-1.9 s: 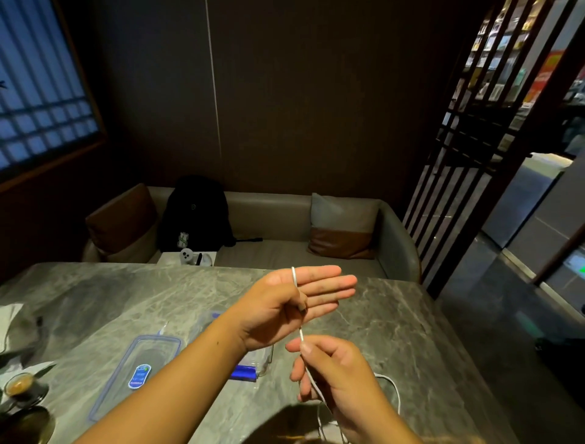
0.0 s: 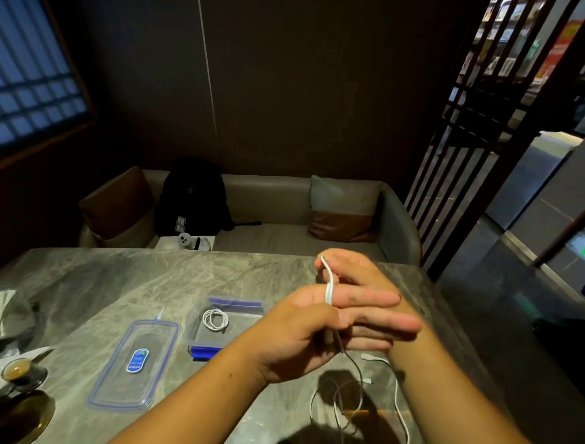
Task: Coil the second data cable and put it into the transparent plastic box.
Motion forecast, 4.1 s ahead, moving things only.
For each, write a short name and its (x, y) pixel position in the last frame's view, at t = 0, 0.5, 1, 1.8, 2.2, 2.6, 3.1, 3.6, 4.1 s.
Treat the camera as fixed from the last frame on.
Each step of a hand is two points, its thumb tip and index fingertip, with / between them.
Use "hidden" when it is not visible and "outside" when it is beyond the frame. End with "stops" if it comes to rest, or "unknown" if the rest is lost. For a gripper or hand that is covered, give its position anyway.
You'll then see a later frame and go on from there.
white data cable: (330, 295) (291, 299) (305, 316) (328, 312) (323, 309) (323, 312) (326, 323) (302, 299) (305, 314)
left hand: (353, 319)/(396, 303) (307, 278)/(334, 253) (308, 288)/(328, 270) (322, 336)/(353, 316) (322, 337)/(355, 316) (345, 335)/(364, 329) (336, 357)/(373, 339) (322, 297)/(342, 279) (319, 298)/(338, 287)
right hand: (317, 261)/(329, 278) (289, 333)/(276, 348) (335, 343)/(323, 348) (357, 259)/(337, 265) (347, 244)/(330, 256) (309, 253)/(299, 269) (315, 260)/(310, 273) (310, 322)/(306, 327) (310, 345)/(307, 360)

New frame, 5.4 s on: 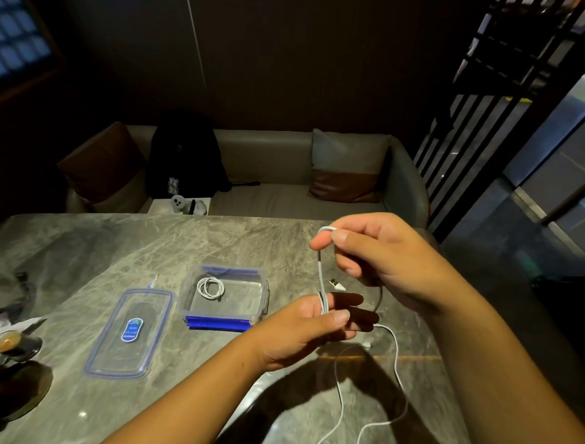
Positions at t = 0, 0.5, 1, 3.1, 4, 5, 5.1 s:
white data cable: (324, 298) (324, 302) (294, 278) (301, 291) (307, 316) (314, 336) (315, 332)
left hand: (349, 314)/(364, 301) (348, 312)/(378, 303) (314, 267)/(342, 253) (321, 275)/(346, 267) (329, 297)/(347, 307) (333, 302)/(365, 320) (329, 297)/(367, 318)
right hand: (334, 229)/(315, 245) (333, 241)/(325, 252) (299, 312)/(293, 321) (302, 322)/(304, 320) (328, 316)/(324, 311) (319, 326)/(299, 297) (318, 321)/(301, 294)

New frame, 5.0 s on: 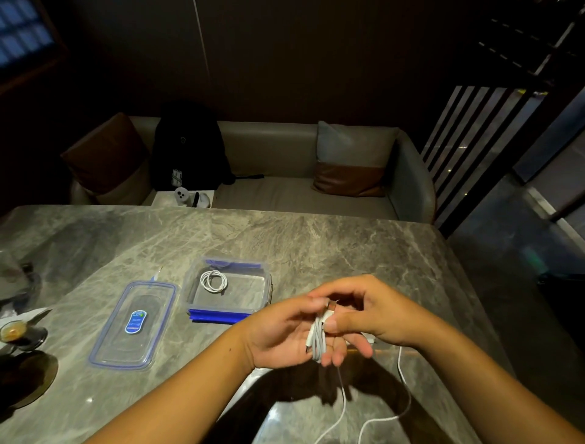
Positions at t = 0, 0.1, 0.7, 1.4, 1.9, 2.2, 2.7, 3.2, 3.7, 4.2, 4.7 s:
white data cable: (318, 334) (318, 329) (317, 325) (326, 312) (328, 318) (325, 322) (328, 328) (325, 329) (323, 325) (321, 323) (319, 319)
left hand: (338, 300)/(370, 318) (333, 294)/(372, 316) (332, 292)/(357, 310) (325, 284)/(331, 315) (315, 302)/(323, 299) (316, 300)/(323, 298) (317, 300)/(322, 301) (315, 303)/(313, 300) (312, 304)/(313, 304) (310, 299)/(310, 302) (304, 297)/(304, 300)
right hand: (323, 324)/(303, 294) (322, 318)/(304, 291) (324, 316)/(319, 298) (323, 307)/(329, 307) (333, 312)/(335, 304) (332, 310)/(335, 311) (342, 297)/(341, 296) (333, 302)/(329, 299) (324, 319)/(315, 313) (325, 324)/(316, 298) (325, 316)/(324, 303)

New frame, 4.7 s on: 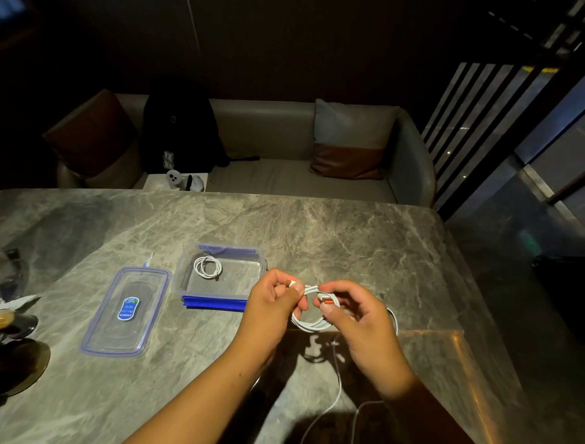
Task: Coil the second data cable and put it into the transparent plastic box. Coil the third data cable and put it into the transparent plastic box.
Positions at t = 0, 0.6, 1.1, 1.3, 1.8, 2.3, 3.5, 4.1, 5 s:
white data cable: (314, 308) (307, 308) (306, 306) (297, 303) (254, 297) (226, 272) stops
left hand: (299, 285)/(299, 288) (282, 282)/(289, 288) (278, 272)/(284, 279) (271, 266)/(275, 275) (225, 271)/(230, 274) (210, 269)/(204, 270) (216, 263)/(205, 264) (222, 264)/(205, 256) (250, 307)/(244, 287)
right hand: (321, 305)/(320, 292) (327, 293)/(321, 295) (329, 296)/(328, 303) (313, 286)/(308, 287) (252, 305)/(252, 301) (233, 270)/(228, 271) (231, 264)/(242, 270) (224, 263)/(238, 263) (269, 312)/(282, 283)

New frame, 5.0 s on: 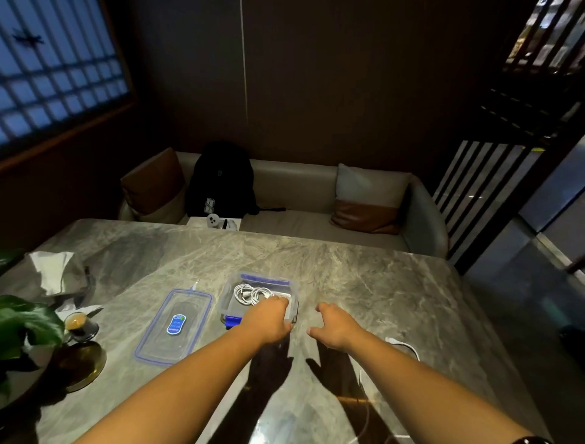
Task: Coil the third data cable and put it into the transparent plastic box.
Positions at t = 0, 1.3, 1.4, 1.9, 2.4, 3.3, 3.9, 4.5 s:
white data cable: (409, 349) (409, 349) (409, 349) (428, 407) (435, 413) (391, 287) (356, 256) (354, 227)
left hand: (292, 322)/(285, 307) (392, 344)/(388, 335) (396, 345)/(391, 337) (416, 355)/(409, 344) (417, 354)/(403, 346) (388, 308)/(392, 327) (356, 304)/(380, 304) (358, 292)/(387, 287)
right hand: (307, 328)/(317, 306) (421, 364)/(424, 359) (423, 364)/(427, 360) (414, 364)/(424, 371) (412, 366)/(420, 372) (394, 289)/(407, 291) (360, 255)/(381, 254) (368, 211)/(379, 209)

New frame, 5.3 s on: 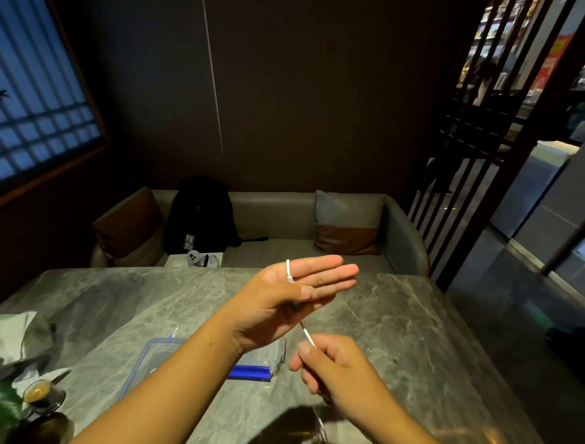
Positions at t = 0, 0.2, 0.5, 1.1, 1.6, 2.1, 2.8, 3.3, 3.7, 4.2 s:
white data cable: (306, 334) (311, 339) (343, 304) (310, 288) (309, 299) (301, 310) (312, 332) (339, 305) (330, 311) (326, 313)
left hand: (315, 293)/(339, 262) (305, 312)/(330, 282) (310, 332)/(341, 305) (353, 350)/(377, 336) (360, 352)/(385, 340) (323, 318)/(346, 283) (319, 313)/(336, 296) (342, 333)/(361, 322) (362, 340)/(378, 323) (351, 331)/(378, 313)
right hand: (300, 346)/(293, 375) (316, 356)/(316, 372) (358, 298)/(364, 309) (308, 257)/(310, 271) (293, 270)/(297, 282) (310, 338)/(299, 338) (336, 335)/(333, 349) (371, 253)/(355, 269) (335, 250)/(320, 266) (330, 274)/(328, 288)

